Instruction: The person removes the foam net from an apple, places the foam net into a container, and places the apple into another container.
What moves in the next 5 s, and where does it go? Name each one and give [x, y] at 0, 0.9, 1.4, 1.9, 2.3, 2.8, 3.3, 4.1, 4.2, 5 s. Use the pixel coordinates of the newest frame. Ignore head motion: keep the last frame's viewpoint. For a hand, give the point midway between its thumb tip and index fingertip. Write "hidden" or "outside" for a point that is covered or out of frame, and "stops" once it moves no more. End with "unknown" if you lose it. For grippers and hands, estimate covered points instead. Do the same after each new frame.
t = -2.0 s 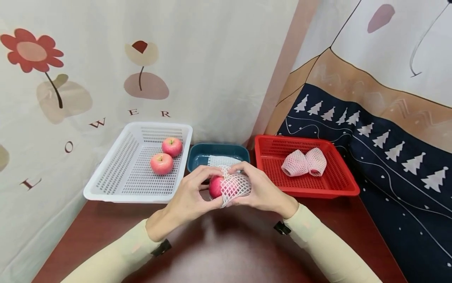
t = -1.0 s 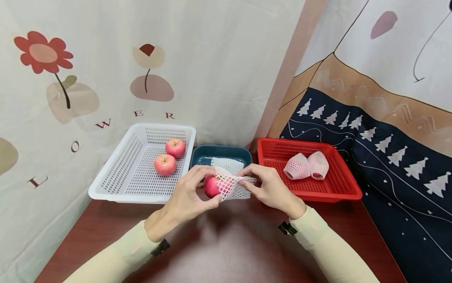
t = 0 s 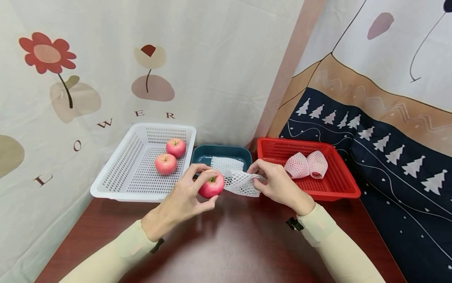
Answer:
red apple: [211, 184] [207, 186] [205, 186] [205, 186] [205, 186] [203, 187] [202, 183] [196, 178] [196, 177] [187, 168]
white foam net: [242, 183] [238, 162] [227, 159] [223, 162] [221, 164] [219, 166] [221, 164] [225, 164] stops
left hand: [211, 187] [206, 186] [204, 186] [204, 187] [203, 187] [202, 187] [201, 185] [195, 179] [194, 177] [186, 169]
right hand: [244, 178] [236, 157] [225, 148] [217, 156] [215, 169] [216, 173] [217, 169] [219, 169] [219, 168] [223, 170]

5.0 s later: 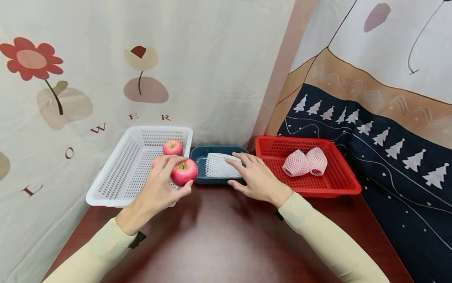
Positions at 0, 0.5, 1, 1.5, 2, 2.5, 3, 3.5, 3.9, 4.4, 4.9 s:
red apple: [184, 171] [175, 166] [166, 160] [160, 156] [153, 152] [147, 150] [145, 150] [144, 152] [146, 153] [148, 157] [147, 159]
left hand: [183, 172] [174, 167] [163, 160] [158, 156] [149, 152] [143, 148] [141, 150] [140, 151] [143, 153] stops
right hand: [221, 172] [227, 172] [237, 169] [247, 167] [254, 165] [260, 162] [264, 161] [269, 159] [273, 159] [276, 158] [281, 158]

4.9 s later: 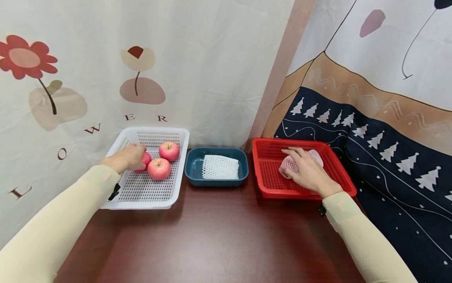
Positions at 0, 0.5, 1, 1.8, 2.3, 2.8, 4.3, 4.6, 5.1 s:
left hand: [138, 158] [138, 152] [142, 157] [157, 172] [164, 176] [175, 179] [201, 187] [208, 188] [218, 190]
right hand: [278, 160] [281, 158] [286, 161] [284, 164] [283, 165] [282, 166] [280, 171] stops

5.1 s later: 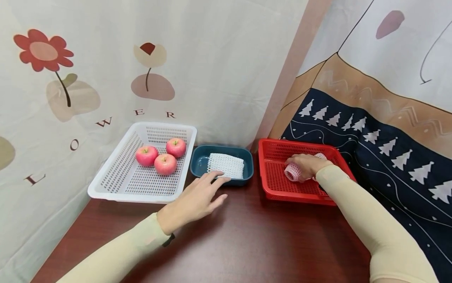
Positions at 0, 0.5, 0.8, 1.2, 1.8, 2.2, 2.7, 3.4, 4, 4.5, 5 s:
apple wrapped in foam net: [296, 171] [296, 171] [296, 171] [295, 171] [295, 171] [295, 171] [295, 170] [291, 166] [288, 166] [286, 167] [282, 168]
left hand: [222, 188] [235, 192] [244, 191] [252, 186] [261, 178] stops
right hand: [286, 174] [286, 175] [286, 175] [286, 176] [286, 175] [285, 173] [288, 173] [283, 167] [279, 167] [278, 168] [275, 168]

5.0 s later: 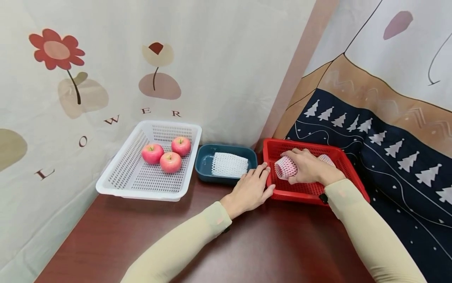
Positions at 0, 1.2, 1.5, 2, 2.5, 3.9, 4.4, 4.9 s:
apple wrapped in foam net: [287, 167] [288, 167] [287, 169] [282, 172] [277, 177] [259, 188] [249, 197] [241, 202]
left hand: [266, 178] [266, 178] [265, 178] [260, 179] [251, 182] [224, 185] [217, 186] [212, 189]
right hand: [279, 168] [281, 168] [279, 169] [274, 172] [269, 177] [250, 188] [240, 197] [231, 202]

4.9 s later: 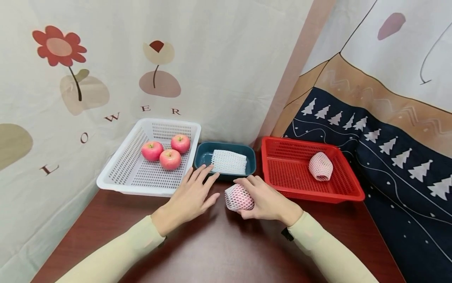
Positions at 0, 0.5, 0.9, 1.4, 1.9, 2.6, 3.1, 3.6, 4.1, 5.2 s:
left hand: [212, 185] [211, 190] [214, 195] [215, 202] [211, 201] [210, 204] [210, 203] [212, 197] [217, 192] [223, 191]

